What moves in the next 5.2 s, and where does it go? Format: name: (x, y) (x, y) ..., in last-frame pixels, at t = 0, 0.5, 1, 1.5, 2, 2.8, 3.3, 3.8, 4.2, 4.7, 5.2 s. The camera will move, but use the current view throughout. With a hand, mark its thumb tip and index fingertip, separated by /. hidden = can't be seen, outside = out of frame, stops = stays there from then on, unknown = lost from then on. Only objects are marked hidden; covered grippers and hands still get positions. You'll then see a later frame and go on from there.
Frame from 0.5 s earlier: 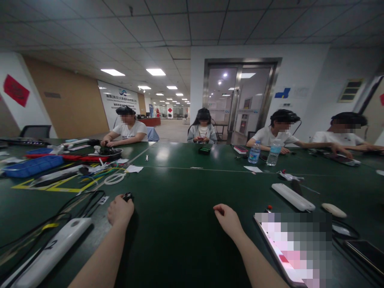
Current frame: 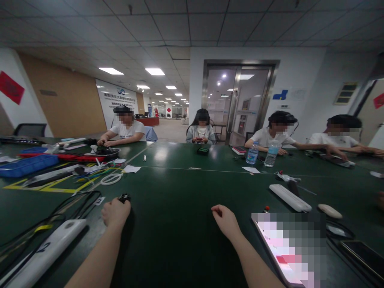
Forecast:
small black key-fob-like device: (124, 198) (125, 198) (121, 199) (187, 217) (190, 223) stops
silver coin battery: hidden hidden hidden (194, 215) (204, 209) (220, 201) stops
left hand: (127, 199)/(119, 200) (127, 200)/(119, 201) (123, 200)/(114, 202) (187, 221)/(190, 211) (191, 230)/(197, 219) (190, 229)/(197, 216) (192, 225)/(194, 216) (191, 226)/(192, 218) (188, 229)/(190, 215) (188, 228)/(191, 214) (189, 227)/(195, 213)
right hand: (215, 213)/(211, 210) (215, 213)/(211, 209) (215, 213)/(211, 209) (214, 212)/(210, 208) (196, 228)/(195, 223) (218, 200)/(220, 200) stops

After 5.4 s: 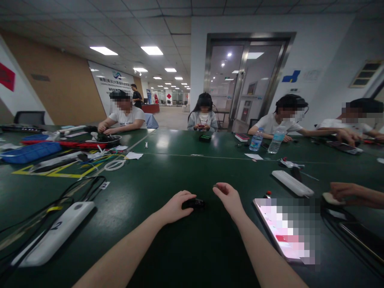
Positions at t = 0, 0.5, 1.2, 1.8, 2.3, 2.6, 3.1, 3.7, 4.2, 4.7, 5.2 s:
small black key-fob-like device: (194, 204) (192, 205) (192, 205) (139, 181) (130, 182) (130, 182) (129, 181) (129, 182) (128, 183) (132, 183) (194, 204)
silver coin battery: (215, 186) hidden hidden hidden hidden hidden hidden hidden hidden hidden (200, 207)
left hand: (191, 210)/(197, 197) (192, 210)/(197, 198) (191, 210)/(198, 204) (141, 183)/(142, 179) (129, 182)/(128, 180) (129, 182)/(128, 180) (128, 182)/(126, 180) (128, 183)/(126, 181) (128, 183)/(125, 181) (131, 183)/(130, 180) (192, 211)/(197, 194)
right hand: (213, 190)/(214, 186) (197, 211)/(193, 205) (197, 211)/(195, 206) (210, 197)/(208, 193) (218, 195)/(215, 192) (218, 196)/(214, 193) (218, 196)/(214, 193) (218, 196)/(215, 193) (218, 196)/(215, 193) (218, 196)/(214, 193) (211, 198)/(207, 194)

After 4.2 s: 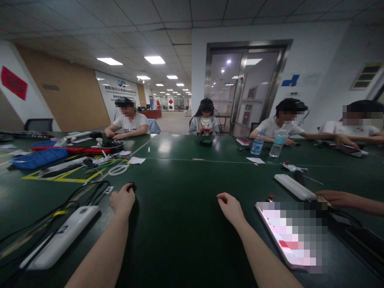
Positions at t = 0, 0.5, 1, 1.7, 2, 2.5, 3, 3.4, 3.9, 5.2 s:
small black key-fob-like device: (131, 187) (135, 187) (196, 209) (197, 211) (195, 209) stops
silver coin battery: hidden hidden (202, 211) (231, 185) (229, 188) (229, 188) (229, 188) (224, 187) (202, 204) (200, 211)
left hand: (131, 187)/(129, 185) (134, 187)/(134, 184) (194, 215)/(198, 198) (195, 217)/(199, 206) stops
right hand: (220, 200)/(217, 197) (220, 201)/(216, 197) (213, 203)/(209, 198) (229, 185)/(230, 185) (228, 187)/(229, 189) (228, 188)/(229, 188) (228, 188)/(229, 188) (223, 187)/(225, 186) (202, 209)/(201, 203) (199, 216)/(196, 212)

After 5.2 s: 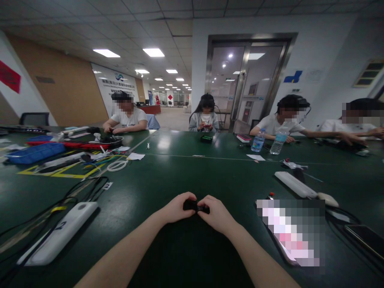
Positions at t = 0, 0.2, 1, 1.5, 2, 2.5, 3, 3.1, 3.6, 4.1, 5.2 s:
small black key-fob-like device: (193, 206) (193, 206) (193, 206) (193, 207) (195, 206) (177, 186) (131, 183) stops
left hand: (193, 213)/(197, 202) (193, 213)/(196, 204) (193, 213)/(195, 204) (194, 213)/(196, 206) (193, 212)/(201, 210) (172, 192)/(179, 189) (128, 184)/(128, 181) (129, 184)/(128, 181) (128, 185)/(128, 182) (128, 185)/(122, 184) (130, 185)/(122, 185)
right hand: (199, 213)/(196, 209) (199, 213)/(196, 209) (201, 212)/(197, 207) (199, 213)/(196, 208) (198, 212)/(197, 208) (208, 200)/(207, 197) (221, 195)/(219, 193) stops

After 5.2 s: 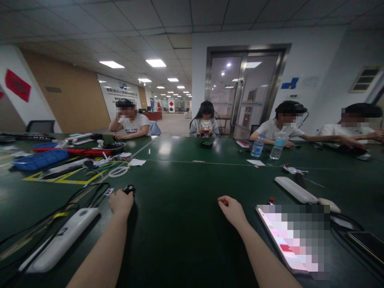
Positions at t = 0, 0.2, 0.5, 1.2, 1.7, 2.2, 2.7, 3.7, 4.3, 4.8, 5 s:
small black key-fob-like device: (129, 190) (129, 190) (128, 190) (196, 211) stops
silver coin battery: hidden hidden hidden (201, 213) (214, 201) (226, 191) (225, 191) (227, 191) (215, 192) (199, 214) hidden
left hand: (131, 191)/(122, 191) (130, 192)/(123, 192) (130, 192)/(121, 194) (195, 217)/(199, 206) (194, 219)/(199, 208) (194, 218)/(199, 207) (194, 218)/(199, 207) (194, 219)/(199, 206) (194, 218)/(199, 206) (193, 219)/(197, 209) (193, 219)/(197, 213)
right hand: (220, 203)/(217, 201) (221, 203)/(217, 201) (221, 203)/(217, 201) (218, 202)/(215, 200) (202, 212)/(201, 208) (225, 191)/(226, 191) (224, 191)/(225, 191) (225, 191)/(227, 191) (214, 197)/(215, 192) (200, 218)/(194, 213) (200, 220)/(194, 214)

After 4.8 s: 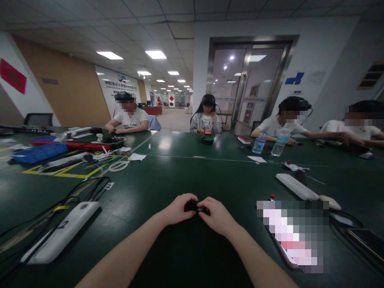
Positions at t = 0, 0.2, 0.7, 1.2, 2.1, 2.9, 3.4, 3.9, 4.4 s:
small black key-fob-like device: (194, 206) (194, 208) (196, 207) (186, 193) (131, 183) stops
left hand: (194, 214)/(198, 204) (194, 214)/(198, 208) (194, 213)/(203, 211) (182, 199)/(189, 195) (129, 183)/(128, 182) stops
right hand: (201, 213)/(195, 208) (201, 215)/(195, 210) (200, 213)/(197, 209) (204, 209)/(202, 200) (218, 201)/(215, 197) (218, 200)/(214, 198) (218, 200)/(214, 197) (220, 193)/(216, 198) (220, 193)/(216, 198)

